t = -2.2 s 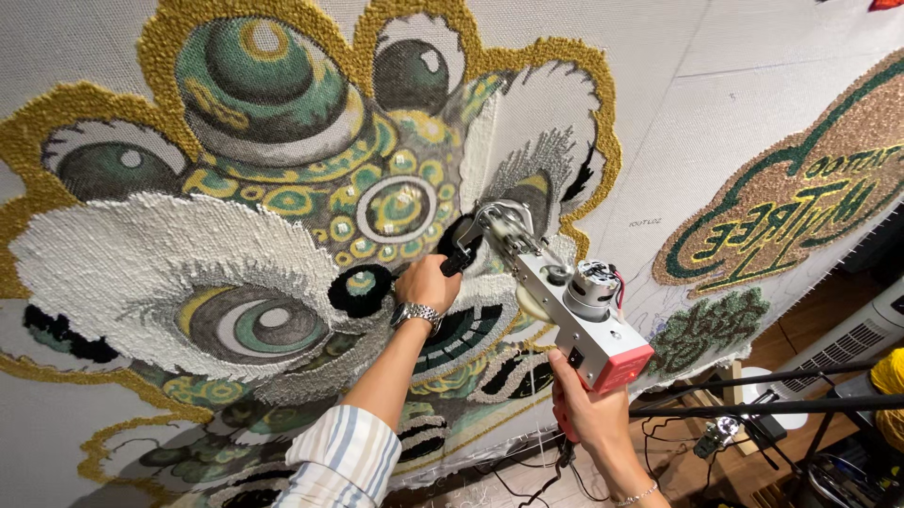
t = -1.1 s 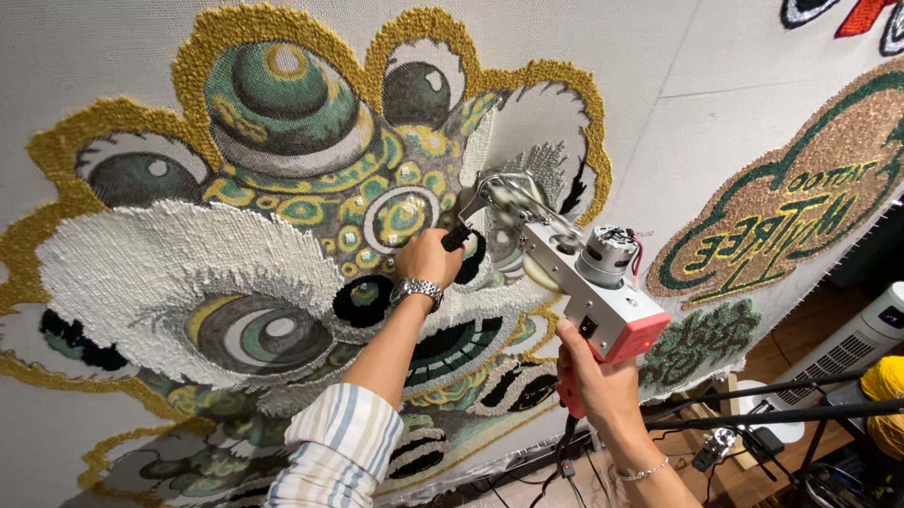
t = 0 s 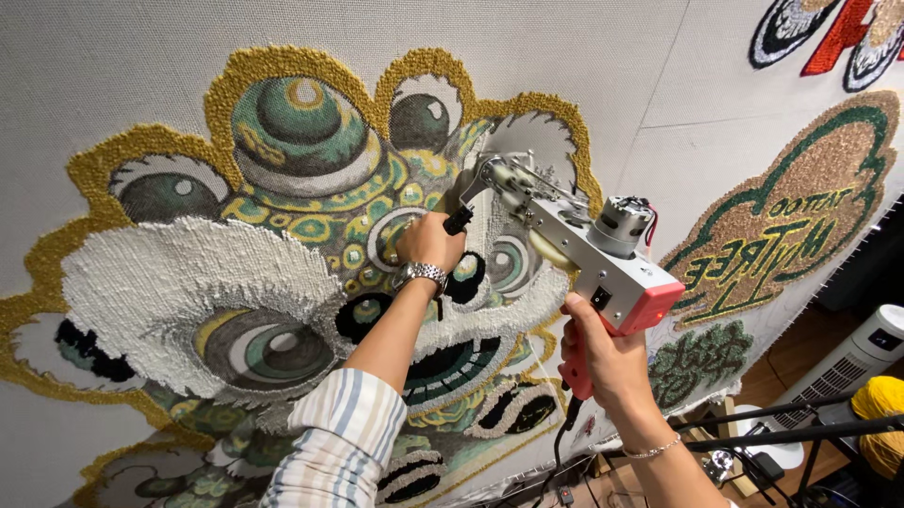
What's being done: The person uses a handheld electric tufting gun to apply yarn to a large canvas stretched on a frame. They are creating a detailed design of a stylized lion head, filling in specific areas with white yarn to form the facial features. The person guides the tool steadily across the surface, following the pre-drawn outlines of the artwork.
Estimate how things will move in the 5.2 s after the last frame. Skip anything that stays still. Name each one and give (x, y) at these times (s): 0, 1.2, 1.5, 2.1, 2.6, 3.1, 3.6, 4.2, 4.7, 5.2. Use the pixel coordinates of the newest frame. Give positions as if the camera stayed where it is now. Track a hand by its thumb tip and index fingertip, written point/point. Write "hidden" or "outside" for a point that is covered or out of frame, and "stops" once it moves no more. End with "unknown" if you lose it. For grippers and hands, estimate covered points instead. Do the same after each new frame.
silver and pink tufting gun: (589, 254) (616, 240) (674, 249) (725, 309) (665, 355) (650, 373) (646, 373) (638, 379) (646, 388) (643, 385)
white yarn strand: (548, 384) (546, 409) (546, 417) (585, 448) (544, 452) (523, 462) (517, 458) (512, 441) (509, 440) (508, 430)
left hand: (460, 234)/(454, 232) (483, 213)/(463, 205) (557, 235)/(559, 226) (591, 292)/(593, 289) (546, 358)/(552, 364) (541, 376)/(540, 385) (540, 380)/(536, 384) (537, 364)/(538, 368) (536, 379)/(536, 382) (536, 378)/(536, 383)
right hand: (574, 301)/(573, 313) (597, 281)/(599, 286) (679, 306)/(653, 291) (748, 374)/(697, 355) (690, 411)/(668, 419) (672, 420)/(633, 420) (663, 417)/(627, 420) (651, 418)/(616, 423) (671, 433)/(631, 435) (668, 432)/(628, 434)

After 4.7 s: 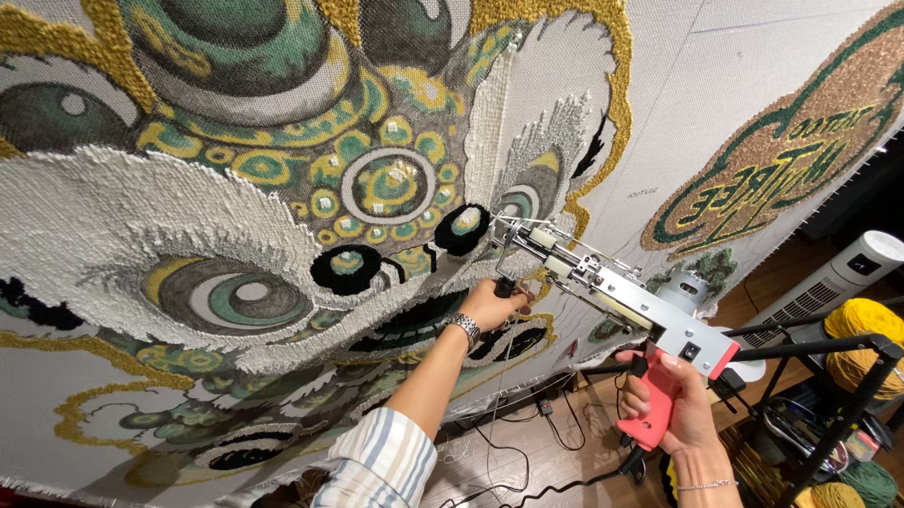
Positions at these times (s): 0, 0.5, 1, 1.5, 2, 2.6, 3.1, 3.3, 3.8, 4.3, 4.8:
silver and pink tufting gun: (644, 310) (642, 307) (637, 303) (590, 283) (564, 291) (560, 285) (561, 277) (562, 270) (575, 252) (588, 222) (605, 199)
white yarn strand: (499, 392) (500, 388) (505, 384) (572, 401) stops
left hand: (525, 298)/(525, 300) (526, 298)/(525, 302) (527, 292)/(516, 298) (485, 271)/(466, 275) (446, 251)/(438, 250) (446, 248)/(437, 243) (448, 236)/(437, 230) (445, 234)/(436, 231) (447, 216)/(436, 215) (449, 192)/(438, 190) (452, 165)/(441, 160)
right hand: (667, 359)/(622, 357) (665, 357)/(620, 357) (656, 352)/(614, 352) (595, 334)/(584, 330) (556, 336)/(558, 350) (552, 333)/(554, 346) (554, 325)/(558, 338) (554, 321)/(558, 334) (563, 307)/(568, 328) (577, 280)/(577, 286) (589, 256)/(589, 264)

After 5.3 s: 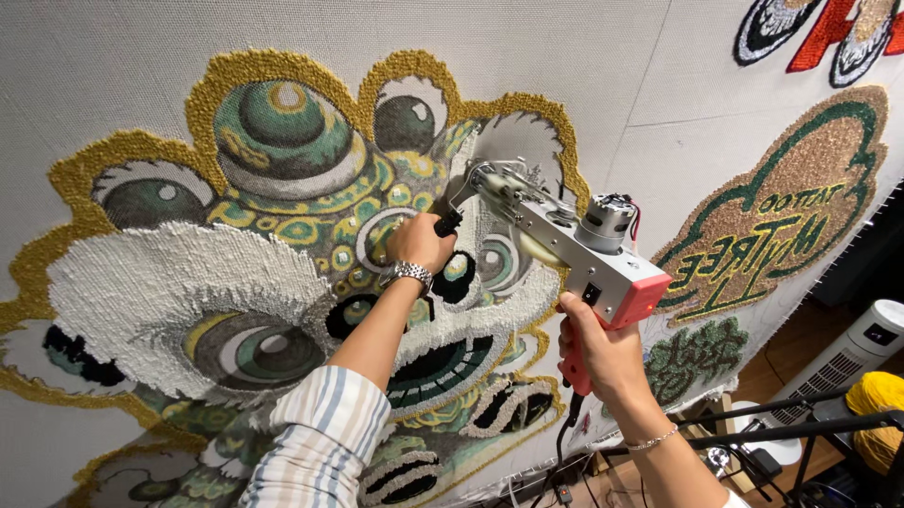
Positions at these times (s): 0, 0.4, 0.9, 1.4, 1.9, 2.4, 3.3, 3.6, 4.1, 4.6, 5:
silver and pink tufting gun: (581, 254) (585, 243) (591, 232) (594, 224) (595, 224) (603, 219) (667, 232) (713, 242) (690, 290) (526, 343) (511, 373)
white yarn strand: (511, 388) (511, 388) (511, 388) (511, 388) (511, 388) (511, 388) (528, 388) (554, 394) (546, 433) (455, 462) (489, 477)
left hand: (452, 237)/(442, 232) (454, 227)/(443, 218) (455, 216)/(445, 213) (456, 209)/(447, 205) (453, 207)/(442, 199) (459, 204)/(445, 196) (548, 227)/(549, 217) (576, 235)/(581, 239) (549, 279)/(555, 278) (440, 376)/(449, 380) (431, 412)/(434, 418)
right hand: (566, 297)/(569, 309) (571, 286)/(570, 301) (574, 276)/(572, 288) (577, 272)/(572, 284) (574, 270)/(573, 278) (588, 263)/(577, 274) (681, 291)/(637, 289) (743, 308)/(709, 300) (728, 334)/(673, 340) (604, 273)/(608, 237) (494, 231)/(493, 176)

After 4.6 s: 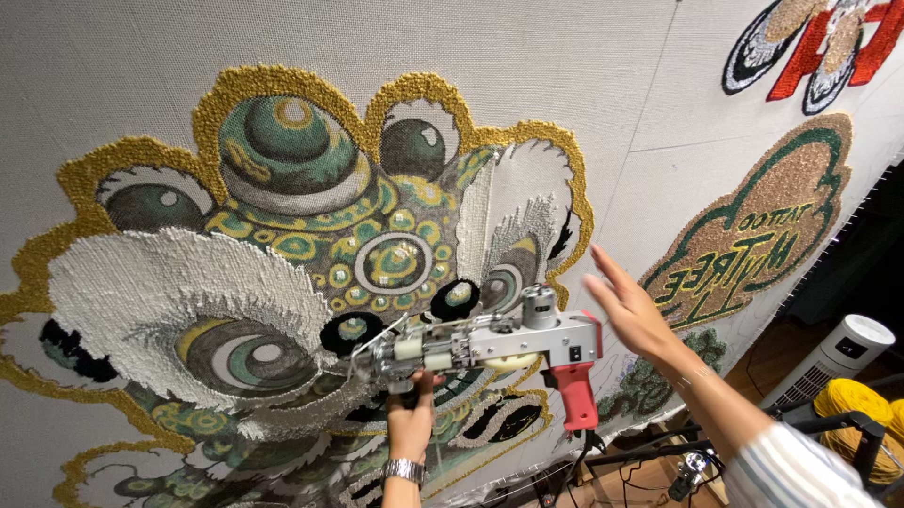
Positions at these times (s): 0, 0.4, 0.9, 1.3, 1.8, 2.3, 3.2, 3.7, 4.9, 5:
silver and pink tufting gun: (513, 346) (497, 375) (499, 379) (530, 383) (625, 428) (712, 409) (426, 414) (465, 437) (658, 378) (664, 377)
white yarn strand: (438, 459) (471, 475) (505, 492) (531, 505) (531, 505) outside (429, 502) hidden outside outside
left hand: (428, 375)/(436, 379) (417, 410)/(419, 415) (421, 420)/(420, 421) (440, 423)/(438, 422) (522, 441)/(518, 430) (592, 422)/(594, 435) (352, 460)/(357, 487) (386, 461)/(382, 485) (538, 382)/(536, 386) (546, 385)/(541, 387)
right hand: (590, 282)/(596, 247) (486, 237)/(488, 183) (517, 303)/(478, 276) (589, 373)/(560, 382) (674, 463)/(652, 468) outside/(597, 477) (733, 355)/(731, 344) unknown

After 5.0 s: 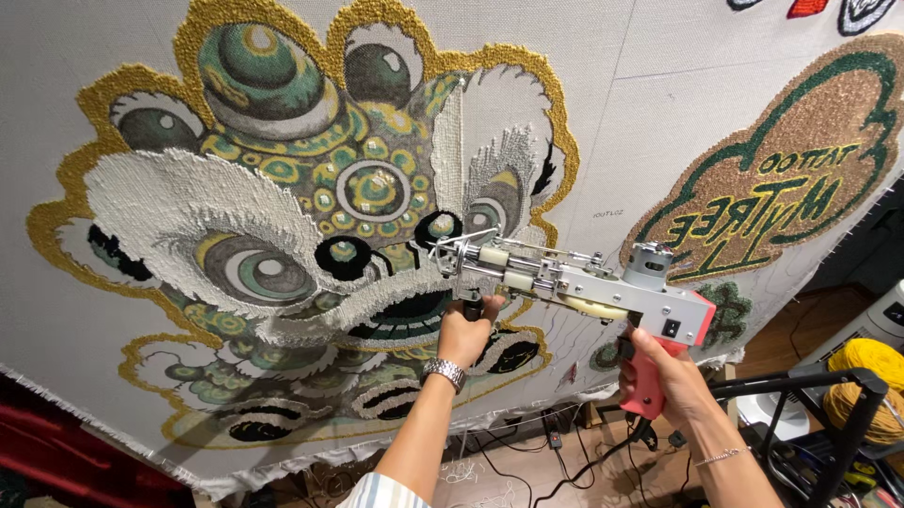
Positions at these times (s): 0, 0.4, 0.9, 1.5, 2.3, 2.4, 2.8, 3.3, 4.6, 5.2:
silver and pink tufting gun: (614, 296) (625, 297) (620, 287) (610, 282) (589, 276) (585, 273) (549, 265) (510, 253) (515, 235) (520, 222)
white yarn strand: (516, 422) (488, 403) (466, 386) (449, 352) (419, 289) (411, 285) (354, 268) stops
left hand: (499, 298)/(500, 302) (510, 298)/(503, 305) (515, 289)/(506, 287) (517, 275)/(501, 269) (504, 267)/(492, 263) (502, 265)/(489, 262) (474, 246)/(464, 249) (429, 231)/(422, 226) (425, 207)/(419, 199) (428, 191)/(421, 184)
right hand: (638, 334)/(630, 344) (648, 332)/(637, 341) (648, 325)/(613, 340) (611, 323)/(597, 332) (581, 312)/(571, 322) (575, 308)/(567, 318) (531, 293)/(539, 299) (486, 289)/(491, 300) (487, 271)/(492, 289) (490, 259)/(494, 269)

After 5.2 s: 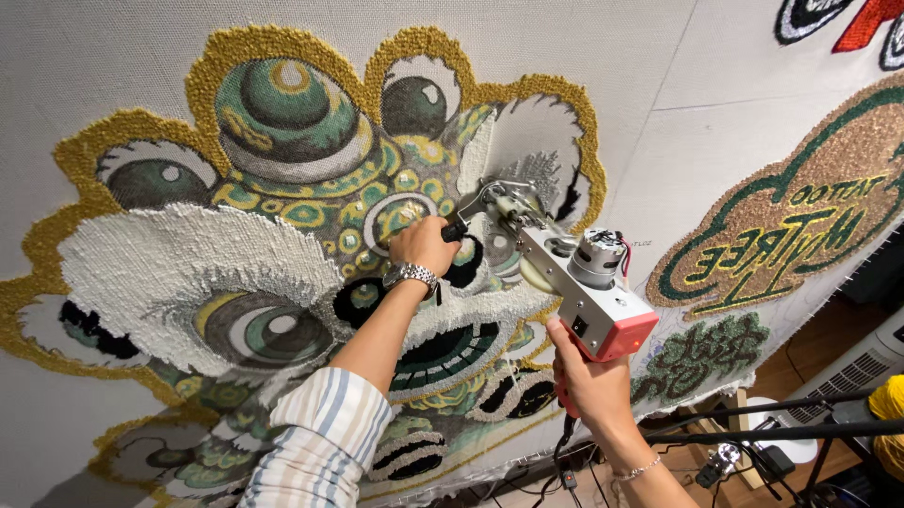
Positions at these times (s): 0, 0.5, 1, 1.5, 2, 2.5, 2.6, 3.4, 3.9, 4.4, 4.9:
silver and pink tufting gun: (572, 278) (575, 261) (585, 247) (593, 232) (604, 219) (609, 214) (610, 214) (615, 210) (621, 201) (631, 200) (636, 192)
left hand: (459, 244)/(450, 236) (456, 233)/(447, 225) (458, 218)/(447, 203) (460, 204)/(444, 185) (460, 190)/(450, 175) (463, 184)/(449, 163) (464, 183)/(448, 160) (464, 179)/(453, 164) (468, 175)/(456, 167) (470, 168)/(457, 161) (474, 166)/(460, 159)
right hand: (554, 326)/(554, 334) (557, 311)/(558, 319) (563, 299)/(563, 302) (568, 284)/(573, 295) (574, 271)/(576, 277) (579, 265)/(580, 270) (579, 264)/(578, 273) (592, 257)/(574, 273) (597, 250)/(587, 267) (610, 247)/(589, 268) (615, 240)/(591, 260)

